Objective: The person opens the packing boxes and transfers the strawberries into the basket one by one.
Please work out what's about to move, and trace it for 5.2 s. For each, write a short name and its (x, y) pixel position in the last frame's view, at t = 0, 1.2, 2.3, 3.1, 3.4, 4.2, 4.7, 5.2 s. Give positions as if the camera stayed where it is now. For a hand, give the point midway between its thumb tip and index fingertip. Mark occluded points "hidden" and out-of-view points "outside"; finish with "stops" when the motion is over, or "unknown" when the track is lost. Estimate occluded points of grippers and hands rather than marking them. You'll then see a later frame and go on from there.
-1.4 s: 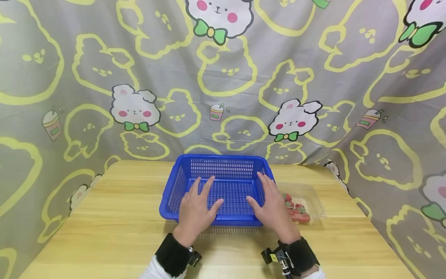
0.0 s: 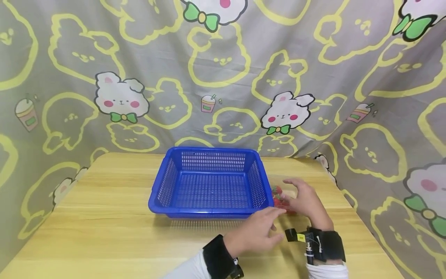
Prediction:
left hand: (286, 225) (292, 233) (287, 235) (286, 236) (286, 232) (289, 230) (285, 222) (286, 222)
right hand: (284, 190) (285, 199) (285, 200) (287, 198) (288, 198) (290, 197) stops

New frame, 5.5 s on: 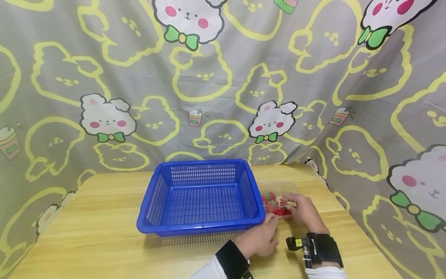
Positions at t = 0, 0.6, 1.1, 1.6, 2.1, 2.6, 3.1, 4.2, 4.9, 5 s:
left hand: (281, 230) (283, 232) (285, 234) (289, 239) (289, 242) (288, 241) (287, 241) (206, 196) (153, 194) (149, 196)
right hand: (286, 206) (287, 206) (295, 189) (296, 180) (300, 172) (291, 181) (286, 193) (280, 196) (281, 202) (280, 202)

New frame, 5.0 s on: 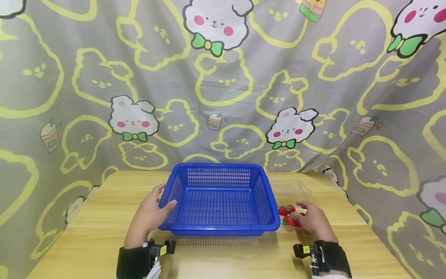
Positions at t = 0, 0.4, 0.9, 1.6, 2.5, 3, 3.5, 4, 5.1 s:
red strawberry: hidden hidden hidden hidden (306, 208) (305, 205) (306, 203) (307, 200) (304, 195)
left hand: (168, 194) (165, 202) (163, 206) (166, 205) stops
right hand: (297, 210) (297, 213) (300, 216) (299, 218) (305, 209) (305, 204) (305, 202) (306, 200) (305, 194)

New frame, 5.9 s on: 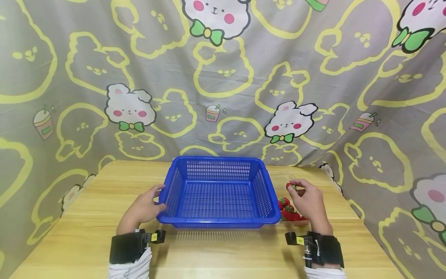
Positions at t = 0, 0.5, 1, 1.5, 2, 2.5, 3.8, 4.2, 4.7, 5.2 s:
red strawberry: (291, 187) (284, 186) (279, 186) (273, 188) (266, 190) (262, 192) (260, 201) (255, 209) stops
right hand: (291, 186) (285, 186) (279, 187) (272, 188) (265, 191) (260, 194) (255, 203) (256, 202) (258, 198) (264, 194)

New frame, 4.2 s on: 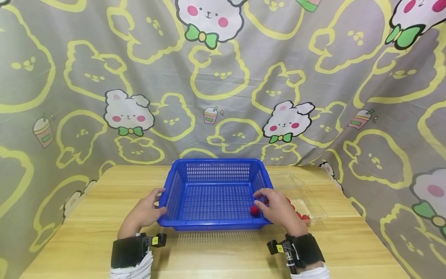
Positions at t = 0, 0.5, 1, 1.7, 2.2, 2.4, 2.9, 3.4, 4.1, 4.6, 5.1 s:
right hand: (255, 202) (258, 198) (263, 194) (272, 191) (279, 191) (283, 193) (284, 206) (285, 212) (283, 217) stops

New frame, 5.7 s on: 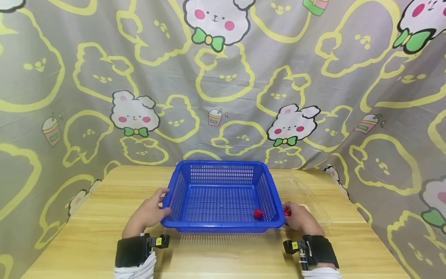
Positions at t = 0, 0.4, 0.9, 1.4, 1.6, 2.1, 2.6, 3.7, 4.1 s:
right hand: (283, 218) (285, 217) (286, 214) (287, 212) (286, 212) (287, 210) stops

